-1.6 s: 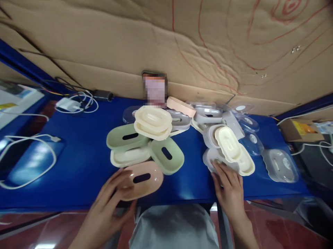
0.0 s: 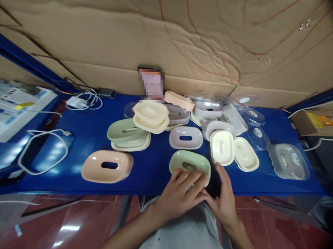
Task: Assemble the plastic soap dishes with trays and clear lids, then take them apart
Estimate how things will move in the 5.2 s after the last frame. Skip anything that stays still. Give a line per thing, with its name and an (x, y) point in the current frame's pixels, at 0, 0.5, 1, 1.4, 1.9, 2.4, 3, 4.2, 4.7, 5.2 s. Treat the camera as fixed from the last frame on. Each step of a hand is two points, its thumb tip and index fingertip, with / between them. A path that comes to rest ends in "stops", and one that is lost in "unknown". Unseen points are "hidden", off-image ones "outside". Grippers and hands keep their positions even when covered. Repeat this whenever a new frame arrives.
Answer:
green slotted soap dish: (190, 167) (192, 171) (184, 164) (181, 165) (175, 168) (160, 160) (162, 162) (174, 169) stops
cream drip tray: (222, 147) (222, 147) (222, 147) (222, 147) (214, 160) (198, 163) (209, 157) stops
clear lid with sticker: hidden hidden hidden hidden hidden hidden hidden (234, 110) (238, 105) (214, 130)
left hand: (205, 195)/(207, 179) (178, 180)/(186, 175) (175, 178)/(180, 169) (171, 178)/(175, 171) (164, 178)/(168, 172) (154, 172)/(155, 166) (155, 175)/(156, 168) (167, 183)/(166, 174) (167, 179)/(166, 171) (168, 180)/(161, 154)
right hand: (202, 187)/(217, 167) (202, 188)/(191, 185) (191, 181)/(187, 169) (193, 180)/(187, 171) (217, 180)/(214, 173) (205, 181)/(202, 174) (217, 167)/(216, 157) (229, 117)/(234, 104) (238, 111)/(240, 101) (216, 142)/(222, 130)

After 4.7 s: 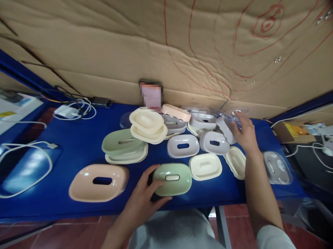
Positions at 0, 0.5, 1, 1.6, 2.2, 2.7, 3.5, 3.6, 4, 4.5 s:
green slotted soap dish: (172, 179) (172, 178) (171, 178) (171, 181) (173, 181) (171, 181) (67, 150) (50, 145) (80, 149) (81, 150)
cream drip tray: (206, 167) (206, 167) (206, 167) (206, 167) (206, 167) (206, 167) (207, 169) (201, 171) (190, 180) (190, 180)
clear lid with sticker: (230, 116) (212, 142) (170, 199) (174, 184) (174, 181) (173, 180) (62, 148) (43, 142) (78, 146) (79, 148)
left hand: (166, 192)/(165, 183) (166, 193)/(159, 166) (166, 193)/(156, 165) (167, 195)/(159, 166) (166, 198)/(165, 169) (166, 195)/(165, 171) unknown
right hand: (230, 122)/(231, 113) (214, 152)/(219, 142) (174, 209)/(168, 200) (171, 203)/(166, 183) (174, 198)/(165, 186) (175, 198)/(166, 185) (203, 184)/(199, 174) (200, 186)/(195, 177) (191, 163)/(185, 152) (195, 164)/(188, 156)

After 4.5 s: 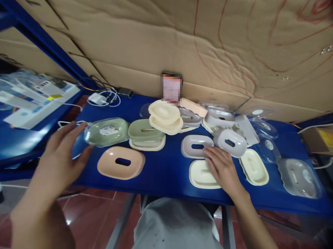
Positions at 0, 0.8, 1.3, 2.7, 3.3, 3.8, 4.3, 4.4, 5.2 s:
lilac slotted soap dish: (197, 147) (193, 164) (193, 165) (190, 166) (189, 164) (107, 106) (117, 112) stops
clear lid with sticker: hidden hidden hidden (192, 165) (191, 162) (107, 103) (117, 109) stops
green slotted soap dish: (146, 130) (146, 130) (146, 130) (146, 130) (146, 130) (146, 130) (146, 130) (146, 130) (175, 153)
left hand: (102, 144)/(89, 125) (182, 176)/(189, 165) (181, 176)/(188, 166) (181, 178)/(181, 155) (180, 178)/(186, 159) (99, 113)/(93, 92) (95, 115)/(100, 108) (90, 131)/(101, 127) (135, 180)/(141, 172)
right hand: (208, 160)/(202, 151) (208, 180)/(198, 174) (202, 181)/(194, 175) (204, 182)/(200, 170) (202, 181)/(199, 168) (199, 181)/(197, 166) (192, 178)/(186, 166) (187, 176)/(178, 166) (185, 165)/(182, 159)

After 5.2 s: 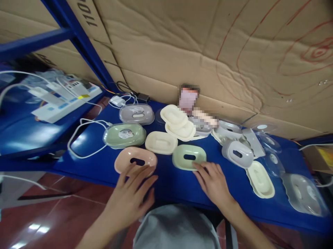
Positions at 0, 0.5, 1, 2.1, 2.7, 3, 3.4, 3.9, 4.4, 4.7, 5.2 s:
green slotted soap dish: (189, 157) (223, 169) (202, 174) (205, 183) (204, 182) (203, 179) (200, 179) (192, 190) (184, 166) (180, 153) (180, 153)
cream drip tray: (161, 142) (196, 166) hidden hidden hidden hidden hidden hidden hidden hidden hidden
clear lid with sticker: hidden hidden hidden (236, 153) (204, 181) (204, 178) (201, 178) (192, 192) (185, 166) (181, 153) (181, 153)
lilac slotted soap dish: (238, 154) (238, 154) (238, 154) (238, 154) (238, 154) (238, 154) (238, 154) (214, 151) (233, 170) (240, 168) (214, 165)
cream drip tray: (182, 130) (182, 130) (182, 130) (182, 130) (182, 130) (182, 130) (182, 130) (182, 141) (207, 151) (209, 151) hidden
left hand: (152, 180)/(157, 173) (196, 190)/(205, 183) (190, 184)/(198, 178) (192, 191)/(199, 187) (188, 188)/(199, 168) (194, 194)/(199, 166) (191, 191)/(193, 168) (183, 205)/(181, 184) (178, 179)/(178, 164) (203, 172)/(211, 165) (183, 187)/(193, 184)
right hand: (196, 171)/(194, 164) (227, 187)/(226, 178) (208, 192)/(201, 183) (229, 161)/(237, 150) (212, 200)/(205, 188) (209, 195)/(203, 182) (206, 195)/(199, 179) (192, 163)/(187, 152) (230, 177)/(232, 162) (244, 182)/(245, 171) (222, 180)/(213, 170)

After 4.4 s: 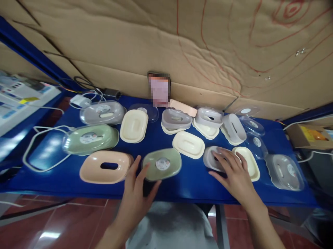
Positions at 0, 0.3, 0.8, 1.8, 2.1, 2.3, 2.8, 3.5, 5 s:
green slotted soap dish: (162, 164) (156, 152) (156, 152) (156, 152) (156, 152) (156, 152) (156, 152) (156, 152) (149, 151)
clear lid with sticker: (162, 164) (157, 151) (157, 151) (157, 151) (157, 151) (157, 151) (157, 151) (157, 151) (150, 149)
lilac slotted soap dish: (218, 159) (226, 157) (200, 158) (191, 181) (188, 175) (190, 176) (191, 175) (191, 177) (72, 202)
clear lid with sticker: (209, 115) (209, 115) (209, 115) (209, 116) (208, 117) (207, 120) (209, 124) (194, 176) (68, 203)
lilac slotted soap dish: (209, 118) (209, 118) (209, 118) (209, 118) (206, 120) (205, 123) (205, 127) (210, 125) (210, 125)
cream drip tray: (206, 130) (206, 130) (206, 130) (206, 130) (206, 130) (206, 130) (203, 135) (202, 148) (202, 148)
left hand: (155, 179)/(150, 164) (183, 167)/(191, 159) (158, 188)/(167, 184) (191, 199)/(191, 188) (185, 191)/(187, 183) (185, 192)/(187, 186) (184, 191)/(186, 169) (183, 193)/(177, 161) (71, 220)/(49, 199)
right hand: (211, 168)/(213, 153) (225, 171)/(225, 160) (203, 172)/(193, 164) (213, 129)/(211, 115) (209, 121)/(209, 113) (207, 126)/(207, 118) (209, 130)/(208, 120) (209, 196)/(200, 196) (148, 172)/(133, 160)

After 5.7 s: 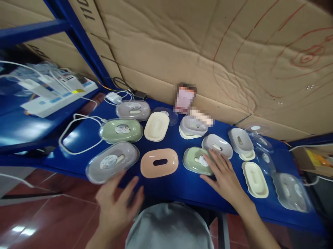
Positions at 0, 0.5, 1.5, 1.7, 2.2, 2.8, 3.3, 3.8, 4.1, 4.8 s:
peach slotted soap dish: (160, 163) (184, 178) (176, 163) (180, 163) (178, 163) (205, 165) (192, 172) (196, 172) (196, 167) (197, 166)
green slotted soap dish: (199, 160) (207, 148) (210, 144) stops
clear lid with sticker: (200, 160) (209, 147) (212, 143) stops
lilac slotted soap dish: (194, 125) (194, 125) (189, 124) (189, 121) (192, 124) (189, 129) (189, 129) (189, 129) (189, 129) (188, 138)
cream drip tray: (189, 135) (189, 135) (189, 135) (189, 135) (183, 134) (182, 157) hidden hidden hidden hidden
clear lid with sticker: hidden hidden (190, 122) (191, 119) (198, 123) (200, 124) (200, 124) (200, 124) (200, 124) (196, 137)
left hand: (138, 181)/(137, 172) (177, 188)/(185, 188) (171, 175)/(175, 173) (177, 174)/(180, 170) (181, 140)/(183, 140) (172, 167)/(179, 166) (184, 181)/(192, 174) (185, 182)/(193, 178) (194, 147)/(200, 140) (194, 147)/(198, 138)
right hand: (201, 174)/(202, 155) (209, 160)/(211, 143) (191, 131)/(190, 128) (194, 128)/(192, 125) (201, 137)/(199, 129) (214, 181)/(210, 174) (198, 188)/(193, 181) (208, 188)/(200, 181) (207, 185)/(201, 175) (210, 181)/(205, 171)

